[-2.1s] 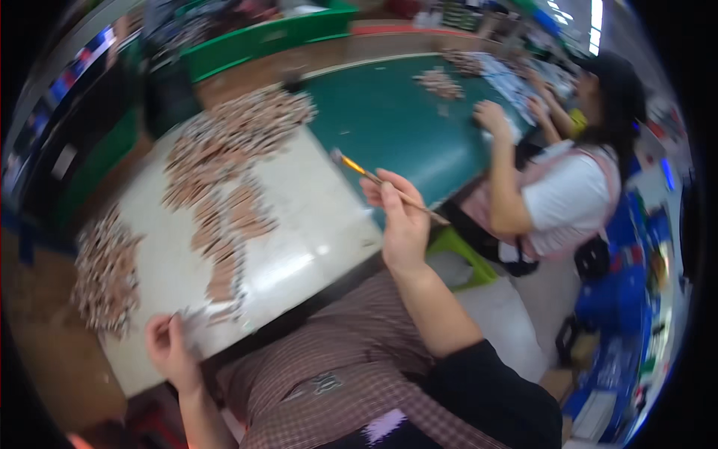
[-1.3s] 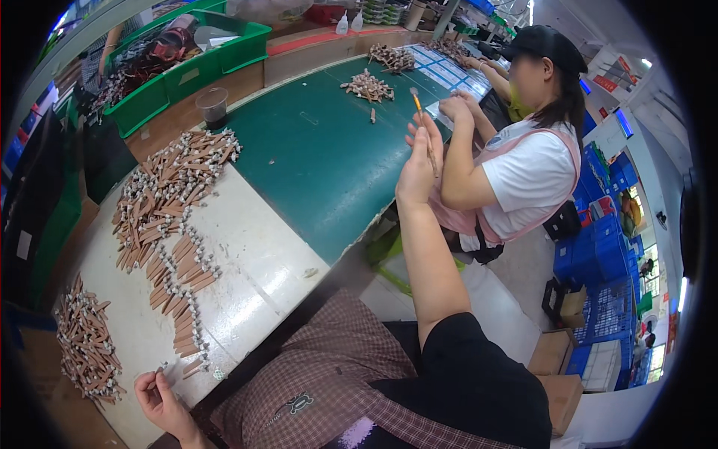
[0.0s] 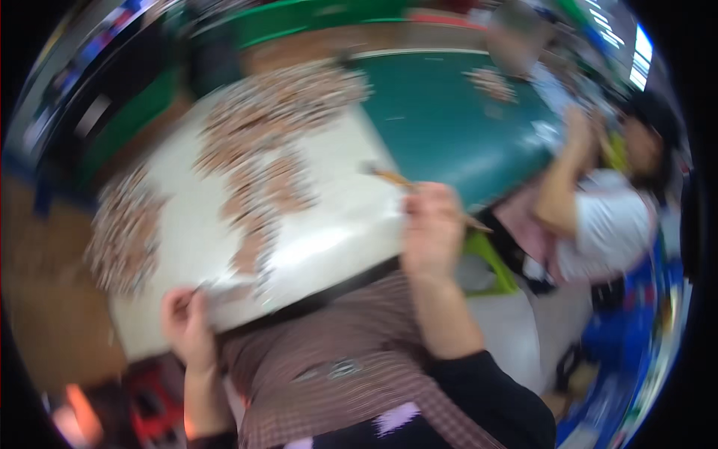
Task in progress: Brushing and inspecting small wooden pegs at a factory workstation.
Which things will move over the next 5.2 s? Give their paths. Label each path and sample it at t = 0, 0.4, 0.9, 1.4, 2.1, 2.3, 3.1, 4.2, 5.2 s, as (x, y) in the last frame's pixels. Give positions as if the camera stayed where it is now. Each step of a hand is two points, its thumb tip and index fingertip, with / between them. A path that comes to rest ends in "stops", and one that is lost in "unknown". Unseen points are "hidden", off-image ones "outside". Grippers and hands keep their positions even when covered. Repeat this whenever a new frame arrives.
gold-ferrule brush: (424, 198) (361, 315) (350, 344) (344, 345) (395, 246) (401, 206) (404, 209) (389, 268) (356, 345)
white-tipped brown peg: (197, 291) (243, 325) (263, 326) (265, 331) (278, 260) (281, 249) (290, 212) stops
white-tipped brown peg: hidden hidden hidden hidden hidden hidden hidden (261, 307) (267, 324)
left hand: (198, 294)/(191, 291) (247, 334)/(230, 327) (262, 345)/(241, 339) (266, 347)/(246, 342) (268, 268)/(267, 266) (288, 221)/(282, 218) (165, 203)/(169, 193) (246, 322)/(238, 311) (259, 349)/(249, 339)
right hand: (427, 192)/(425, 187) (367, 326)/(373, 298) (344, 357)/(348, 339) (335, 356)/(340, 342) (386, 246)/(387, 244) (398, 203)/(396, 202) (389, 204)/(389, 203) (402, 271)/(395, 257) (347, 358)/(355, 343)

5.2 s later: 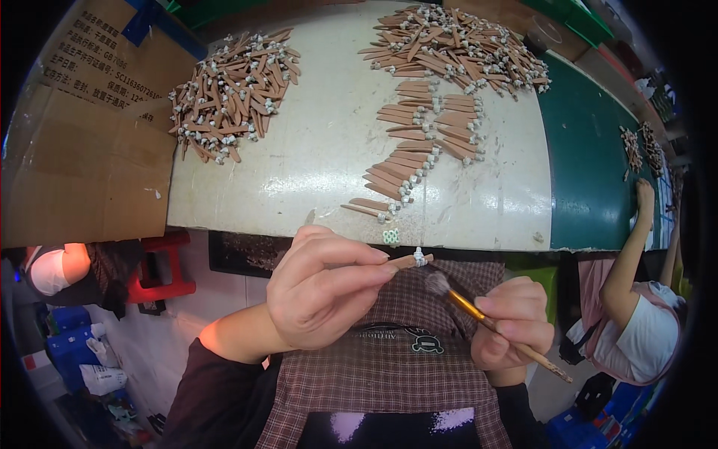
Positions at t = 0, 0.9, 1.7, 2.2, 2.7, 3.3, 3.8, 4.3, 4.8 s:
gold-ferrule brush: (497, 326) (563, 227) (556, 221) (578, 206) (579, 207) (557, 230) (554, 205) (548, 186) (560, 177)
white-tipped brown peg: (408, 260) (450, 180) (456, 167) (456, 167) (456, 167) hidden hidden hidden hidden
white-tipped brown peg: hidden hidden hidden hidden (338, 167) (366, 198) (341, 159) (347, 156) (325, 157)
left hand: (374, 283)/(387, 271) (440, 185)/(444, 179) (281, 70)/(288, 60) (274, 70)/(277, 60) (313, 160)/(321, 151) (349, 207)/(353, 194) (330, 164)/(330, 153) (345, 159)/(342, 149) (127, 206)/(132, 212)
right hand: (475, 334)/(500, 324) (565, 228)/(570, 225) (557, 216)/(560, 215) (584, 208)/(580, 199) (587, 211)/(581, 202) (556, 224)/(552, 221) (553, 191)/(546, 193) (556, 185)/(551, 185) (565, 170)/(561, 170)

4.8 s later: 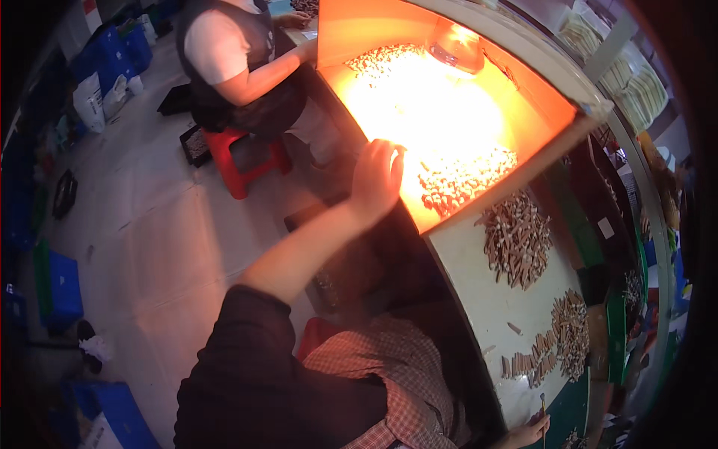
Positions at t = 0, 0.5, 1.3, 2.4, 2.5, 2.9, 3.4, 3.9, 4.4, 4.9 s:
left hand: (406, 164)/(399, 170) (476, 170)/(470, 165) (425, 142)/(425, 136) (502, 187)/(491, 180) (496, 188)/(486, 180) (368, 239)/(365, 214) (420, 291)/(427, 262) (419, 392)/(423, 381) (425, 391)/(429, 376) (426, 387)/(427, 375)

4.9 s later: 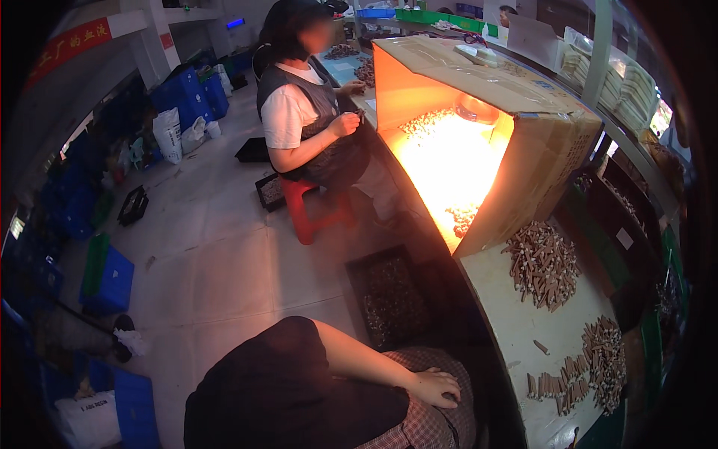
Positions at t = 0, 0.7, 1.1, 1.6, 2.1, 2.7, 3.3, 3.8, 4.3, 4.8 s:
gold-ferrule brush: (574, 438) (574, 440) (571, 448) outside outside outside outside hidden hidden hidden
left hand: (452, 408)/(455, 400) (452, 410)/(456, 402) (452, 411)/(455, 403) (463, 288)/(472, 282) (458, 205)/(460, 204) (471, 188)/(468, 197) (508, 183)/(498, 191) (521, 213)/(514, 212) (452, 182)/(451, 183) (446, 188)/(444, 191)
right hand: outside/(572, 448) outside/(572, 448) outside/(572, 448) outside outside outside outside outside outside outside

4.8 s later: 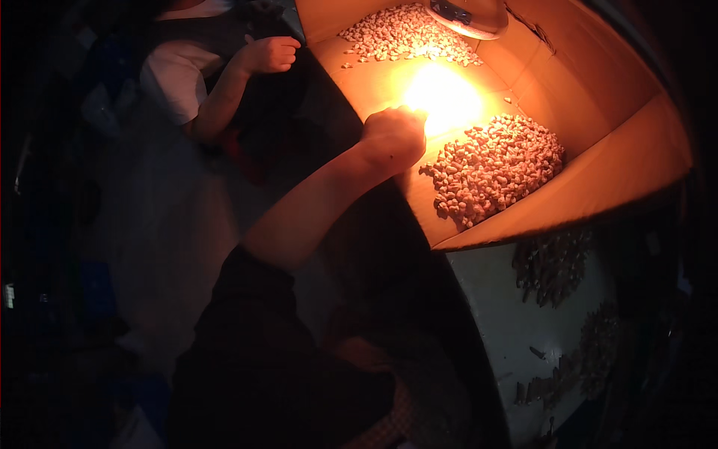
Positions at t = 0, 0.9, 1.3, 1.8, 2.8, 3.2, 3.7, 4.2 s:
left hand: (416, 125)/(413, 127) (396, 264)/(386, 259) (394, 180)/(393, 159) (400, 114)/(393, 111) (451, 373)/(471, 350) (454, 381)/(471, 360) (455, 391)/(471, 369) (459, 382)/(447, 369)
right hand: (549, 433)/(552, 435) (559, 434)/(556, 427) (560, 426)/(562, 417) (551, 427)/(545, 426) (549, 432)/(553, 426) (554, 434)/(553, 430) stops

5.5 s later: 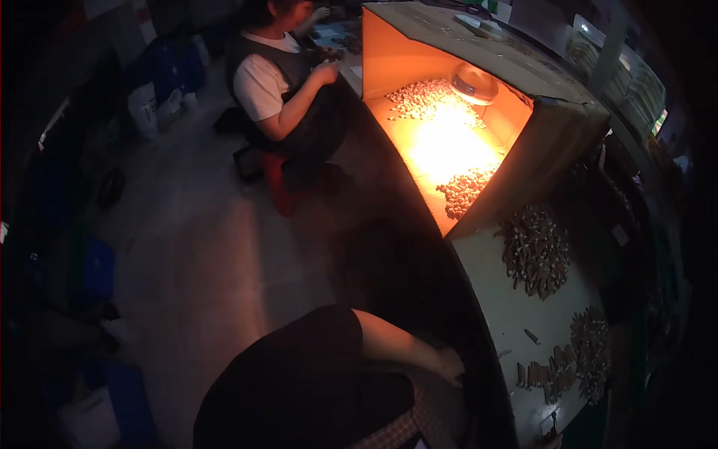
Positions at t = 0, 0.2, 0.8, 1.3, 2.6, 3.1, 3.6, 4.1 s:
gold-ferrule brush: (555, 428) (554, 431) (547, 438) outside outside (556, 448) (550, 446) outside
left hand: (458, 386)/(453, 372) (453, 380)/(453, 366) (428, 349)/(437, 332) (436, 345)/(437, 333) (437, 155)/(434, 157) (421, 151)/(421, 155) (444, 362)/(441, 366) (518, 309)/(539, 286)
right hand: (557, 435)/(558, 432) (558, 426)/(556, 423) (552, 430)/(550, 430) outside (562, 448)/(560, 444) (563, 446)/(562, 441) (557, 439)/(554, 438) (564, 447)/(563, 444)

